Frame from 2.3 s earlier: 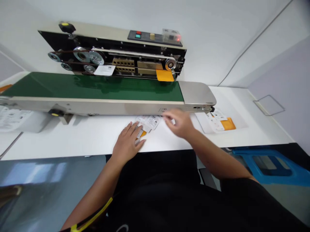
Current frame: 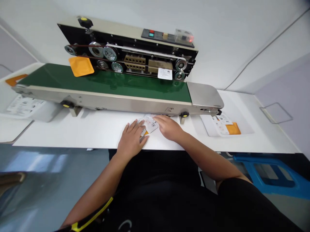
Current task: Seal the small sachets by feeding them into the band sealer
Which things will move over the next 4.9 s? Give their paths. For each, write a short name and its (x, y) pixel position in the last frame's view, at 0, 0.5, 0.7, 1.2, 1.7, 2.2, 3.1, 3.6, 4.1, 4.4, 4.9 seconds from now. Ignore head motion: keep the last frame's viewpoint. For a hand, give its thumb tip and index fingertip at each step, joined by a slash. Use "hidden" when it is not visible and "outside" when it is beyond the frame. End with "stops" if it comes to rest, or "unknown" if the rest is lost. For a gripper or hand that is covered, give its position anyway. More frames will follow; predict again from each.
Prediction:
white sachet: (151, 123) (152, 122) (174, 112) (190, 73) (40, 58) (40, 58) (40, 58) (40, 58) (40, 58) (40, 58) hidden
white sachet: hidden hidden hidden (154, 117) (154, 117) (153, 124) (175, 76) stops
white sachet: hidden hidden hidden hidden hidden hidden (145, 129) (143, 126) (192, 84) (189, 75) (172, 74)
left hand: (146, 137)/(147, 128) (147, 138)/(149, 128) (147, 138)/(149, 129) (147, 137)/(148, 129) (147, 137)/(149, 128) (146, 137)/(147, 127) (142, 135)/(147, 131) (138, 140)/(144, 137) (142, 135)/(143, 126) (144, 134)/(144, 125) (144, 135)/(145, 127)
right hand: (161, 125)/(151, 120) (159, 127)/(153, 126) (174, 110)/(175, 108) (195, 81)/(191, 78) (167, 114)/(161, 111) (160, 129)/(154, 125) (181, 95)/(179, 87) (149, 135)/(146, 129) (197, 91)/(199, 86) (195, 80)/(196, 75) (184, 81)/(184, 73)

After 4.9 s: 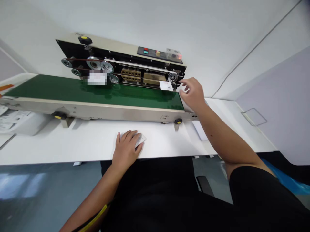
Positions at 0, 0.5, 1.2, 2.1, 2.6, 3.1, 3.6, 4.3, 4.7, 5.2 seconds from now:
white sachet: (166, 85) (151, 102) (175, 87) (35, 74) (35, 74) (35, 74) (35, 74) (35, 74) (35, 74) hidden
white sachet: (140, 139) (140, 139) (140, 139) (173, 107) (187, 88) (166, 86) (172, 85) (150, 84) stops
orange sachet: hidden hidden hidden (134, 141) (136, 141) (136, 141) (136, 141) (138, 144) (169, 115) (191, 82)
left hand: (141, 143)/(142, 135) (141, 143)/(141, 136) (140, 143)/(141, 136) (139, 145)/(133, 132) (140, 145)/(141, 135) (141, 146)/(142, 137) (141, 145)/(141, 136) (140, 147)/(140, 135) (142, 145)/(139, 130) (141, 144)/(140, 133)
right hand: (177, 91)/(177, 85) (159, 98)/(158, 101) (183, 79)/(186, 76) (175, 113)/(180, 108) (186, 92)/(189, 88) (166, 90)/(166, 88) (173, 89)/(173, 88) (136, 145)/(136, 141) (171, 118)/(172, 116) (192, 87)/(193, 87)

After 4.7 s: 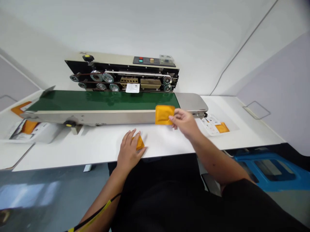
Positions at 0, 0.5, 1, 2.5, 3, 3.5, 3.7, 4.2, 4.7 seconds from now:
orange sachet: (165, 115) (184, 83) (169, 87) (100, 84) (100, 84) (100, 84) (100, 84) hidden hidden
orange sachet: (139, 143) (140, 143) (140, 143) (177, 90) (169, 87) (165, 84) stops
left hand: (144, 146)/(140, 132) (144, 145)/(141, 135) (144, 145)/(142, 135) (143, 141)/(142, 136) (143, 142)/(144, 139) (143, 141)/(144, 138) (145, 140)/(144, 139) stops
right hand: (167, 118)/(169, 116) (186, 87)/(188, 87) (176, 86)/(173, 88) (180, 91)/(184, 91) (172, 88)/(174, 88) (218, 97)/(217, 95) (209, 114)/(208, 111) (205, 118)/(205, 117) (209, 129)/(199, 122)

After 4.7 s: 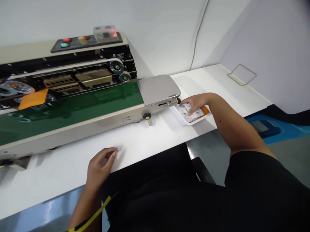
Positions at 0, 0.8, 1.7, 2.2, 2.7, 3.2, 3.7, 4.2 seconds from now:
bunch of white and orange sachets: (192, 113) (190, 115) (195, 83) (200, 81) (206, 73) (207, 66) (159, 121) (130, 152)
left hand: (116, 153)/(117, 151) (117, 151)/(117, 151) (116, 152)/(117, 151) (133, 215)/(142, 192) outside (152, 139)/(154, 129) (161, 136)/(150, 120) (129, 153)/(130, 149)
right hand: (188, 116)/(179, 109) (182, 118)/(178, 113) (190, 78)/(195, 72) (198, 71)/(203, 69) (205, 66)/(215, 62) (215, 54)/(219, 54) (160, 122)/(169, 115) (194, 104)/(197, 87)

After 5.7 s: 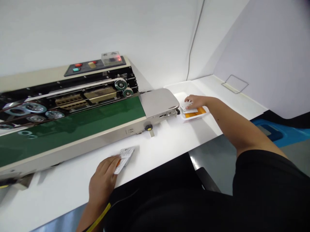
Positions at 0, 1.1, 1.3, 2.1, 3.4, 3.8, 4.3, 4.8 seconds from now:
bunch of white and orange sachets: (124, 159) (123, 159) (123, 159) (103, 161) hidden hidden hidden hidden
small bunch of white and orange sachets: (192, 110) (187, 114) (184, 106) (131, 160) (118, 153) stops
white sachet: hidden hidden hidden hidden (130, 104) (134, 93) outside outside
white sachet: hidden hidden hidden hidden hidden hidden (68, 178) (52, 185)
left hand: (114, 168)/(120, 158) (116, 167)/(120, 157) (116, 167)/(120, 157) (97, 173)/(101, 162) (94, 176)/(89, 169) (93, 178)/(86, 165) (70, 190)/(71, 178) (43, 202)/(52, 192)
right hand: (186, 108)/(186, 103) (189, 118)/(185, 114) (186, 112)/(185, 107) (136, 154)/(131, 156) (128, 119)/(131, 116) (136, 96)/(138, 95) (133, 131)/(128, 127) (115, 183)/(107, 177)

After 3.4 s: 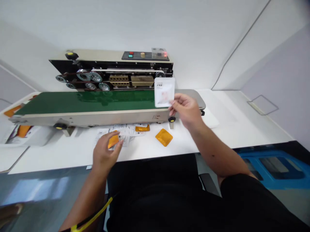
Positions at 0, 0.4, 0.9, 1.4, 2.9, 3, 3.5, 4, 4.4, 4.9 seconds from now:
white sachet: (164, 92) (167, 84) (60, 91) (60, 91) (60, 91) (60, 91) (60, 91) hidden hidden hidden
white sachet: hidden hidden (99, 137) (95, 135) (138, 89) stops
orange sachet: (113, 140) (113, 140) (113, 140) (113, 140) (98, 136) (105, 134) (137, 131) (166, 85) (149, 87) (149, 87)
white sachet: (124, 140) (124, 140) (124, 140) (124, 140) (124, 140) (124, 140) (126, 140) (128, 139) (127, 137) (139, 134)
left hand: (121, 141)/(118, 134) (114, 145)/(110, 133) (97, 147)/(97, 139) (87, 144)/(91, 141) (97, 134)/(96, 133) (99, 132)/(100, 132) (132, 144)/(131, 135) (125, 146)/(124, 135) (122, 144)/(126, 142) (139, 139)/(138, 139)
right hand: (167, 101)/(166, 101) (169, 88)/(171, 87) (164, 113)/(161, 109) (140, 149)/(134, 144) (146, 133)/(143, 129) (139, 141)/(136, 135) (142, 132)/(144, 130) (168, 83)/(171, 83) (163, 117)/(159, 114) (140, 141)/(138, 139)

